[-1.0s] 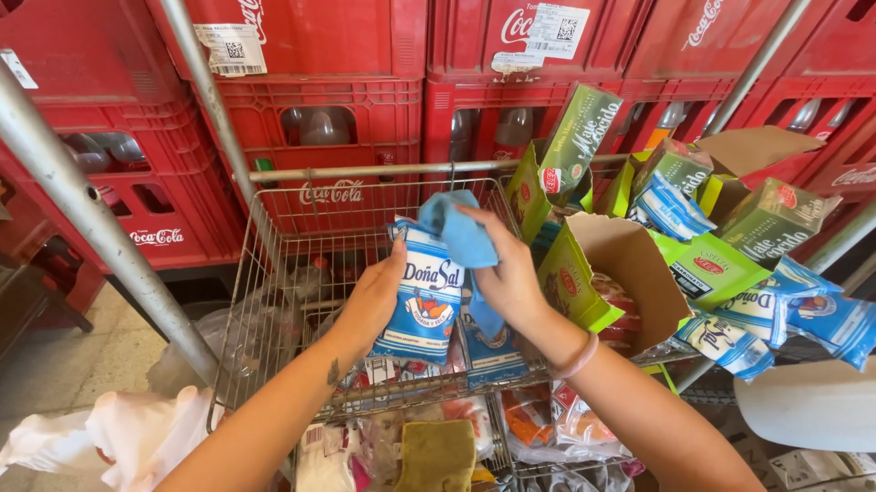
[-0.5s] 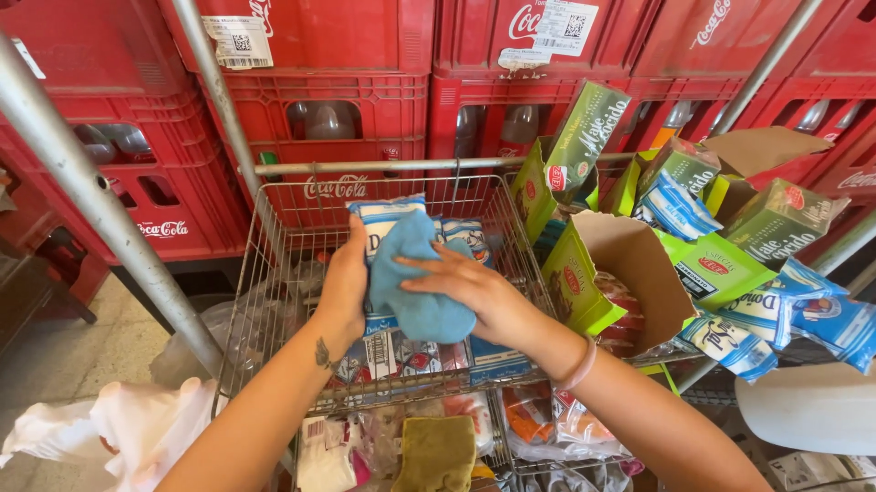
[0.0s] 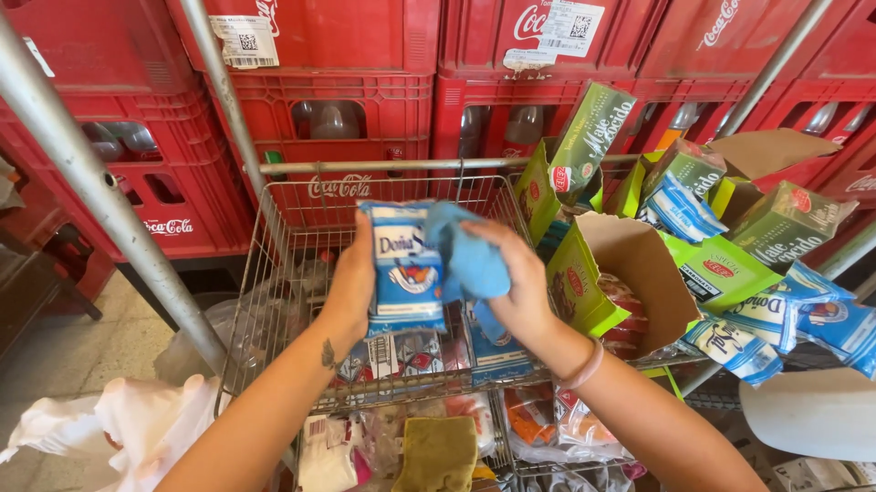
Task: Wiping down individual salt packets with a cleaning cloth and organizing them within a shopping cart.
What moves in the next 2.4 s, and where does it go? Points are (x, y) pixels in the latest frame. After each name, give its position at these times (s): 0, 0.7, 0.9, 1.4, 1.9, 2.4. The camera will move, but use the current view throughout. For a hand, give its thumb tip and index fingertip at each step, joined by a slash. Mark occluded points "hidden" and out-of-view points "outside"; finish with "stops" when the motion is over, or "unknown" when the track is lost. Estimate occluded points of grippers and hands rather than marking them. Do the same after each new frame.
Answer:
blue and white salt packet: (404, 268) (421, 286) (407, 271) (379, 246) (352, 235) (399, 236)
blue cleaning cloth: (469, 258) (429, 258) (419, 280) (438, 314) (453, 304) (472, 328)
left hand: (366, 214)/(406, 244) (403, 239)/(439, 258) (373, 229)/(415, 251) (328, 207)/(370, 218) (298, 201)/(343, 208) (351, 213)/(394, 216)
right hand: (469, 266)/(468, 226) (432, 271)/(407, 249) (415, 306)/(396, 288) (437, 326)/(416, 279) (431, 292)/(448, 277) (417, 280)/(423, 277)

